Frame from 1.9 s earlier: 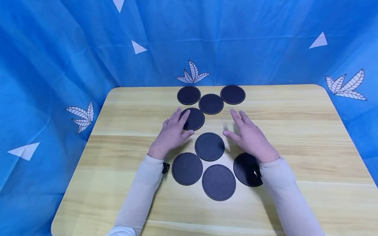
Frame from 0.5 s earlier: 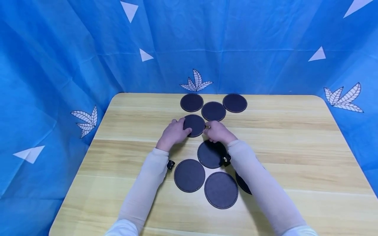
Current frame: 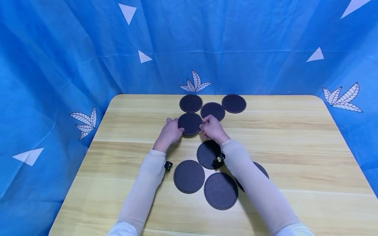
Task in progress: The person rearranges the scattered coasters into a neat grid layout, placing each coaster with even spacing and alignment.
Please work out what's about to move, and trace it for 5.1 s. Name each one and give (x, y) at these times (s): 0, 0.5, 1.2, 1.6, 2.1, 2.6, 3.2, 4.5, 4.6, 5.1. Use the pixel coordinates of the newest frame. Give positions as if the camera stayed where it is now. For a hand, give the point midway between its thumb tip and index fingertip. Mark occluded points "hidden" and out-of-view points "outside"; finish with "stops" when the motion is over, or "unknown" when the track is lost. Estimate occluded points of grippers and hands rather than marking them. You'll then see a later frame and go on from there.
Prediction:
round black coaster: (190, 124) (183, 124) (179, 126) stops
left hand: (178, 123) (171, 124) (169, 126) (169, 126) (167, 123) (181, 116) (201, 111) (198, 113) (197, 112) (199, 109)
right hand: (199, 124) (191, 123) (186, 123) (186, 129) (189, 122) (213, 112) (222, 110) (217, 110) stops

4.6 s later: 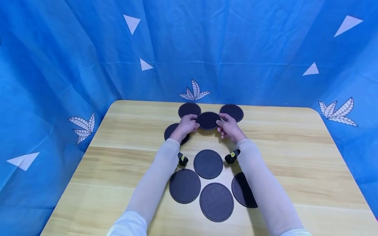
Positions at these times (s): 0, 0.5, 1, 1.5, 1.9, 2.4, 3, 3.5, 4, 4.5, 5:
round black coaster: (209, 121) (209, 118) (208, 120) (207, 122) (205, 126) (203, 129) (203, 132) (203, 133) (203, 134) stops
left hand: (196, 120) (198, 116) (196, 116) (195, 119) (193, 123) (193, 127) stops
right hand: (215, 118) (216, 117) (215, 117) (213, 119) (211, 123) (209, 126) (209, 128) (209, 130) (210, 132) (215, 134) (218, 132)

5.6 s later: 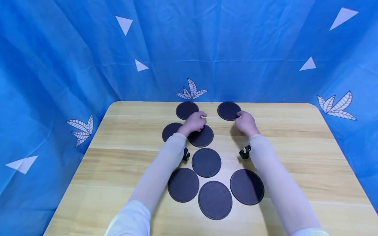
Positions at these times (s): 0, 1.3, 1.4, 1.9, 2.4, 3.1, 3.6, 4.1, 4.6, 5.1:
round black coaster: (229, 111) (229, 110) (229, 109) (229, 108) (229, 110) (229, 114) (229, 115) (228, 119) (228, 122) (228, 127)
left hand: (204, 117) (218, 112) (219, 110) (216, 106) (217, 108) (218, 112) (218, 113) (218, 115) (217, 119) (217, 124)
right hand: (236, 116) (238, 109) (238, 108) (237, 104) (237, 107) (235, 112) (236, 113) (236, 114) (235, 120) (234, 124)

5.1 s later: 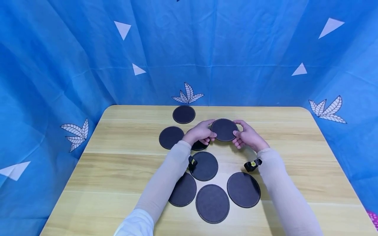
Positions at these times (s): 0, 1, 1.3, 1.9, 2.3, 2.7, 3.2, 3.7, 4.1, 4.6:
round black coaster: (224, 130) (224, 138) stops
round black coaster: (184, 114) (184, 114) (184, 114) (184, 114) (184, 114) (184, 114) (184, 114) (186, 113) (186, 107) (189, 106)
left hand: (214, 127) (211, 132) (211, 132) (211, 128) (192, 113) (174, 111) (173, 116) (171, 112) (175, 105) (177, 104)
right hand: (231, 127) (230, 134) (229, 135) (228, 131) (218, 121) (205, 115) (191, 114) (192, 111) (193, 108) (196, 105)

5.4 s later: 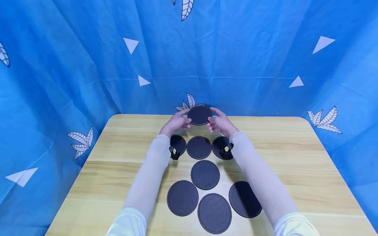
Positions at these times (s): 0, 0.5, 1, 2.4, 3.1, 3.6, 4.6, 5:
round black coaster: (200, 115) (204, 118) (209, 120) (222, 126) (232, 127) (237, 131) (252, 142) (255, 146)
left hand: (188, 114) (193, 115) (196, 117) (211, 123) (219, 123) (227, 128) (241, 138) (244, 142)
right hand: (207, 113) (212, 115) (216, 118) (229, 124) (239, 125) (246, 130) (260, 141) (263, 145)

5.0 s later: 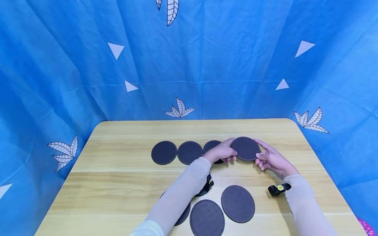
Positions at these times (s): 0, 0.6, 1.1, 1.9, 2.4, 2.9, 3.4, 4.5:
round black coaster: (197, 182) (197, 182) (197, 182) (197, 182) (197, 182) (197, 182) (196, 180) (179, 177)
left hand: (234, 145) (234, 150) (235, 150) (208, 142) (185, 165) (178, 178) (183, 170) (169, 170)
right hand: (254, 147) (253, 149) (251, 151) (235, 158) (210, 177) (204, 177) (204, 180) (188, 174)

